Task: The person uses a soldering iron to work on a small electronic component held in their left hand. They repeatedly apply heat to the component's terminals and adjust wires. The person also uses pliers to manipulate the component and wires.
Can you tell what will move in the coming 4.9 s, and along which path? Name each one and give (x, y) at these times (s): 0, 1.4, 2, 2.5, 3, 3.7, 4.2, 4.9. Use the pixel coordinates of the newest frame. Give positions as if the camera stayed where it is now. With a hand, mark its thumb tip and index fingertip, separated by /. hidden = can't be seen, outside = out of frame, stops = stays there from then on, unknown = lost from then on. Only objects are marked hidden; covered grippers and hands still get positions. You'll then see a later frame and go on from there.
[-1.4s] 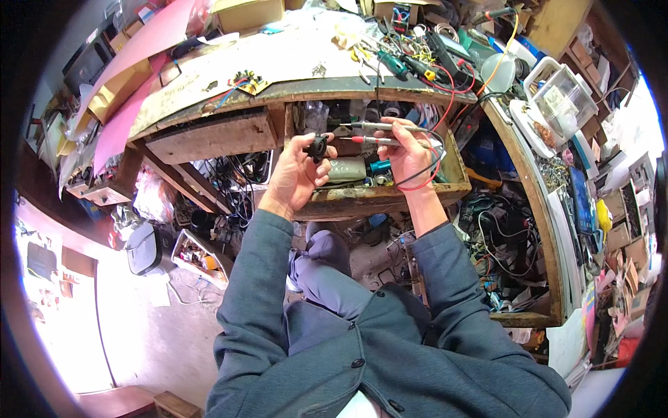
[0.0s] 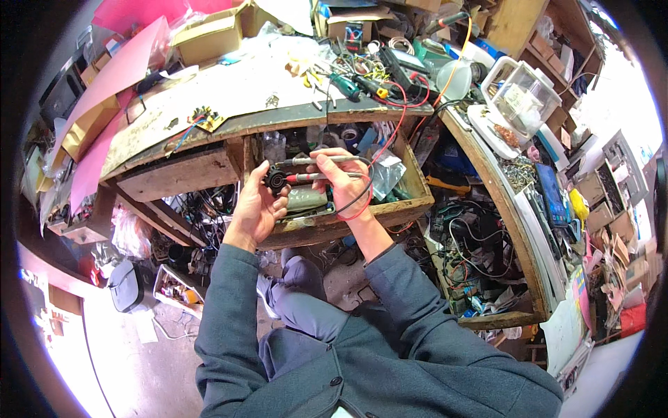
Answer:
gray test probe with black lead: (315, 160) (312, 161) (312, 161) (312, 159) (314, 164) (323, 171) stops
left hand: (265, 162)/(285, 173) (265, 162)/(283, 174) (277, 170)/(276, 165) (263, 166)/(274, 167) (300, 186)/(284, 166) (299, 190)/(291, 167) (298, 188)/(295, 171) (299, 184)/(292, 175)
right hand: (322, 157)/(314, 156) (321, 156)/(315, 156) (324, 156)/(317, 156) (328, 155)/(320, 153) (306, 167)/(302, 160) (302, 173)/(300, 171) stops

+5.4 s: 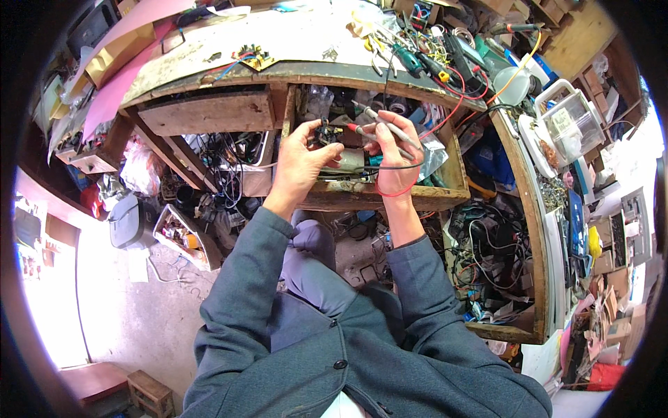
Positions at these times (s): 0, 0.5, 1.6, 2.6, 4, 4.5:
gray test probe with red tip and red lead: (374, 137) (371, 137) (360, 155) (359, 167) (365, 147) (355, 146)
gray test probe with black lead: (386, 124) (382, 126) (362, 152) (356, 160) (383, 134) (369, 138)
left hand: (342, 147)/(329, 126) (339, 146)/(324, 128) (337, 146)/(324, 126) (333, 150)/(322, 125) (308, 118)/(327, 127) (308, 120)/(328, 128)
right hand: (381, 125)/(382, 113) (385, 123)/(383, 118) (345, 148)/(352, 142) (340, 156)/(346, 145) (380, 135)/(383, 120) (359, 141)/(355, 132)

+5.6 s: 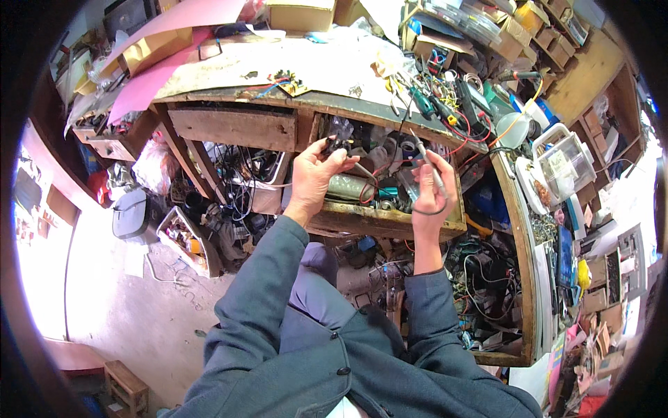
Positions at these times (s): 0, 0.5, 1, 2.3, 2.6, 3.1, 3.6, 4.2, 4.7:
small round black electrical component: (339, 144) (358, 160) (355, 161) (357, 160) (358, 159) (353, 162) (356, 162) (344, 158) (336, 147)
gray test probe with black lead: (428, 162) (367, 200) (359, 198) (359, 200) (360, 201) (360, 196) (360, 197) (360, 198) (372, 183)
left hand: (342, 151)/(344, 143) (360, 175)/(354, 147) (356, 178)/(351, 149) (359, 180)/(355, 148) (359, 180)/(355, 148) (357, 179)/(351, 148) (358, 176)/(353, 148) (350, 169)/(346, 148) (324, 140)/(340, 144)
right hand: (427, 164)/(427, 153) (357, 194)/(361, 180) (352, 193)/(356, 179) stops

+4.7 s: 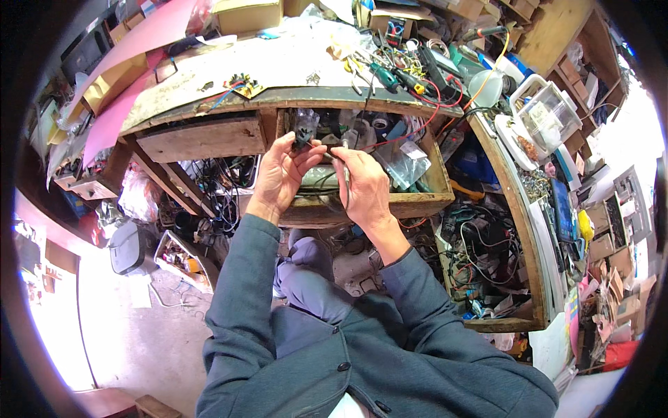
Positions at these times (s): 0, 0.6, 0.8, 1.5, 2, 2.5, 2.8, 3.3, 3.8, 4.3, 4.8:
small round black electrical component: (303, 140) (304, 144) (305, 145) (304, 141) (305, 141) (288, 137) (272, 137) (287, 137) (310, 138) (324, 154) (322, 157)
gray test probe with red tip and red lead: (336, 158) (329, 165) (326, 165) (325, 165) (326, 163) (322, 165) (320, 149) (330, 150) (364, 135) (372, 146) (365, 148)
gray test probe with black lead: (345, 169) (338, 169) (338, 170) (337, 169) (338, 169) (358, 153) (334, 181) (336, 170) (377, 153) (385, 159) (379, 162)
left hand: (289, 135)/(307, 135) (288, 137)/(316, 139) (288, 137)/(312, 136) (308, 149)/(311, 136) (309, 149)/(311, 144) (293, 145)/(296, 142) (278, 140)/(279, 138) (295, 144)/(294, 134) (314, 153)/(307, 127) (325, 169)/(319, 144) (323, 166)/(324, 143)
right hand: (338, 163)/(339, 150) (329, 165)/(331, 157) (328, 165)/(329, 158) (328, 168)/(329, 159) (329, 170)/(330, 159) (350, 154)/(352, 144) (321, 183)/(319, 184) (360, 138)/(338, 144) (381, 134)/(373, 130) (384, 140)/(380, 140) (375, 145)/(373, 143)

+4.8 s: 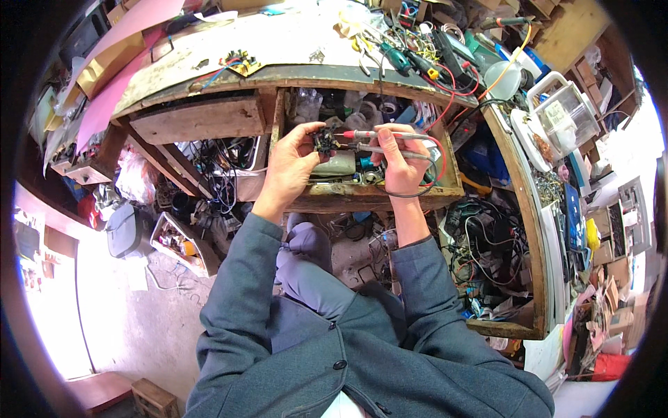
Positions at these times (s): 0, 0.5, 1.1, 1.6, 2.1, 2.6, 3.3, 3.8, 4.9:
right hand: (383, 132)/(380, 129) (378, 133)/(374, 132) (373, 131)/(370, 134) (376, 133)/(374, 133) (372, 133)/(371, 133) (371, 134)/(369, 134) (368, 134)/(366, 136) (371, 134)/(370, 134) (365, 138)/(365, 137)

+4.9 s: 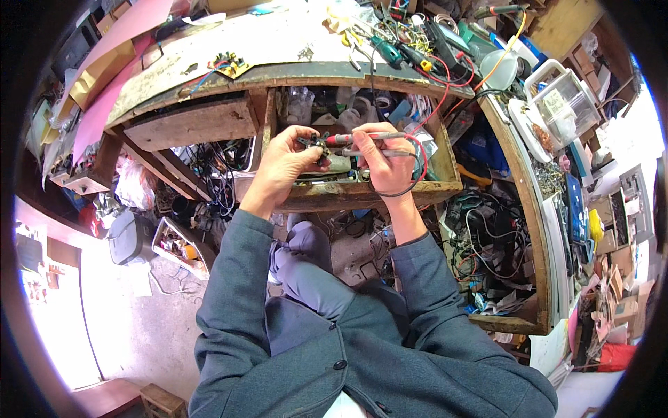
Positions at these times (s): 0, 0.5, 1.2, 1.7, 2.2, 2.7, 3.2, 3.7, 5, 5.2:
small round black electrical component: (316, 148) (312, 147) (312, 147) (309, 148) (310, 146) (311, 144) (313, 146) (307, 138) (285, 131) (286, 133)
gray test probe with red tip and red lead: (355, 138) (354, 138) (354, 140) (356, 141) (354, 139) (352, 141) (356, 138) (362, 116) (328, 122) (329, 125)
gray test probe with black lead: (371, 153) (370, 153) (369, 156) (368, 155) (371, 154) (367, 157) (369, 153) (382, 134) (339, 144) (339, 143)
left hand: (320, 148)/(318, 137) (321, 150)/(318, 137) (317, 153)/(315, 139) (315, 151)/(313, 138) (320, 151)/(317, 137) (320, 149)/(317, 137) (323, 151)/(318, 137) (304, 133)/(304, 129) (274, 131)/(289, 124) (273, 132)/(289, 126)
right hand: (357, 135)/(357, 134) (358, 135)/(357, 135) (355, 137)/(354, 140) (354, 136)/(353, 140) (359, 135)/(359, 135) (355, 140)/(354, 139) (358, 134)/(356, 137) (380, 109)/(376, 111) (353, 125)/(343, 118) (354, 124)/(343, 119)

